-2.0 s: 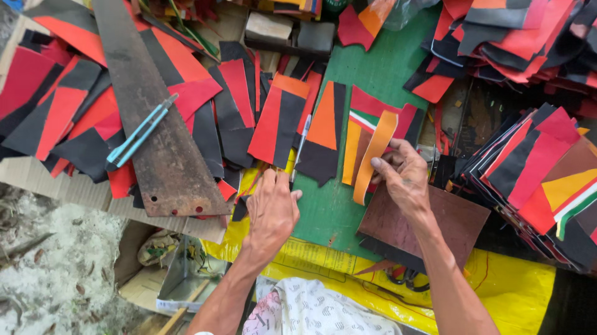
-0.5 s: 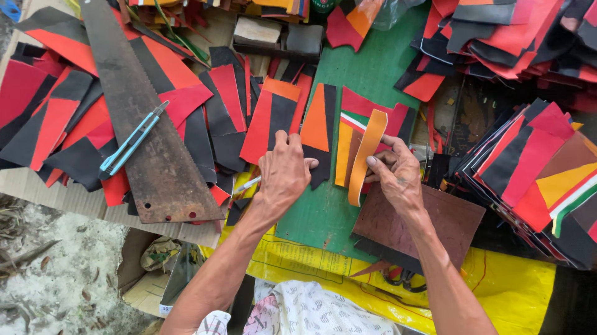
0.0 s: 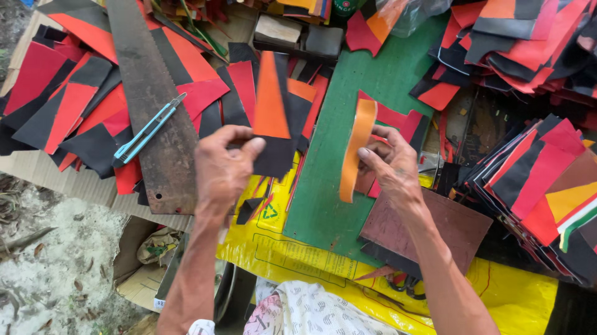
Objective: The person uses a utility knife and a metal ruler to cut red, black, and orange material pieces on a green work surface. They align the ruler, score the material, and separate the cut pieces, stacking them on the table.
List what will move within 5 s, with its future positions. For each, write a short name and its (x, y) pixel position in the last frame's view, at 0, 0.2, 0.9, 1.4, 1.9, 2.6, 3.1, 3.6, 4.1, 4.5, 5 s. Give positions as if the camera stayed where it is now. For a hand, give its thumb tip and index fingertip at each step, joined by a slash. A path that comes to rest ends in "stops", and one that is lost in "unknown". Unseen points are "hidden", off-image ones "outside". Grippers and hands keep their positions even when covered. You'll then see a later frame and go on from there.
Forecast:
orange leather strip: (356, 149) (337, 146) (329, 142) (322, 138) stops
black leather piece with orange triangle: (273, 116) (236, 122) stops
white ballpoint pen: (227, 199) (212, 209) (244, 216) (265, 221) (257, 226) (90, 165) (46, 123) (81, 220) (88, 209) hidden hidden
light blue utility knife: (149, 129) (149, 129) (149, 129) (149, 129) (149, 129) (155, 114) (96, 42) (109, 57) stops
rusty saw blade ruler: (154, 107) (154, 107) (154, 107) (154, 107) (154, 107) (154, 107) (154, 107) (154, 107) (151, 114) (110, 131) (315, 171)
left hand: (262, 140)/(254, 130) (227, 147)/(203, 124) (293, 191)/(287, 183) (324, 182)/(309, 180) (311, 184)/(304, 191) (158, 121)/(144, 120) (98, 46)/(76, 41) (164, 158)/(116, 156) (168, 150)/(114, 137) (93, 159)/(86, 153) (281, 208)/(283, 202)
right hand: (362, 150)/(367, 129) (352, 157)/(361, 130) (327, 176)/(325, 153) (321, 167)/(327, 116) (321, 153)/(326, 113) (323, 176)/(332, 113) (316, 180)/(328, 111) (317, 185)/(329, 113) (316, 187)/(331, 116) (317, 188)/(331, 117) (360, 128)/(365, 100)

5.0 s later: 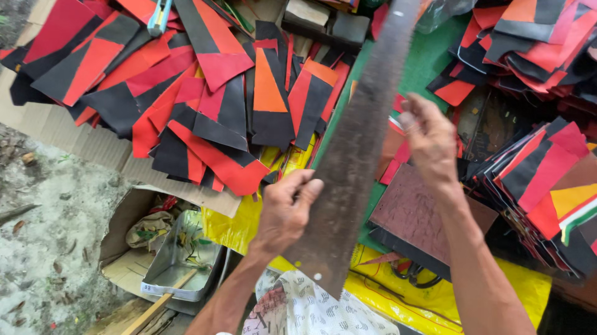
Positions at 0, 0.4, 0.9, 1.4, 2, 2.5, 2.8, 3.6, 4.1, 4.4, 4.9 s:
rusty saw blade ruler: (358, 149) (385, 174) (350, 173) (352, 168) (356, 163) (356, 162) (356, 163) (355, 164) (355, 168) stops
left hand: (318, 183)/(317, 179) (342, 234)/(339, 236) (321, 234)/(314, 245) (321, 233)/(314, 243) (325, 232)/(316, 244) (327, 233)/(318, 241) (327, 233)/(318, 241) (326, 232)/(316, 242) (327, 236)/(316, 242) (326, 234)/(316, 239) (305, 152)/(294, 116)
right hand: (400, 115)/(405, 90) (394, 125)/(424, 89) (352, 145)/(366, 107) (356, 140)/(365, 106) (357, 139)/(367, 103) (357, 138)/(367, 103) (357, 138)/(369, 103) (357, 137)/(365, 103) (351, 147)/(368, 102) (348, 146)/(369, 97) (346, 158)/(370, 97)

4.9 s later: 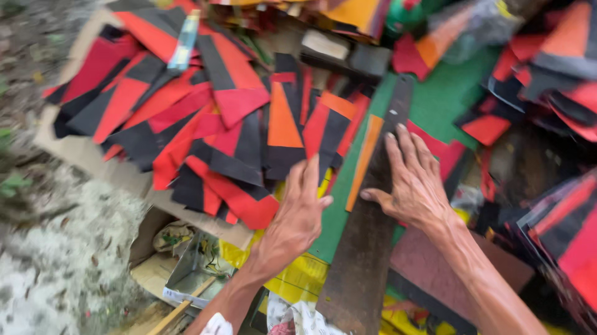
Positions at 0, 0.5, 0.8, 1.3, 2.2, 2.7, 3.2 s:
light blue utility knife: (185, 42) (247, 30) (294, 22) (354, 69) (363, 95) (367, 81) (383, 145)
left hand: (320, 196)/(309, 160) (192, 24)/(187, 17) (284, 46)/(286, 50) (358, 82)/(356, 78) (362, 78)/(362, 98) (365, 86)/(359, 90) (380, 144)/(383, 141)

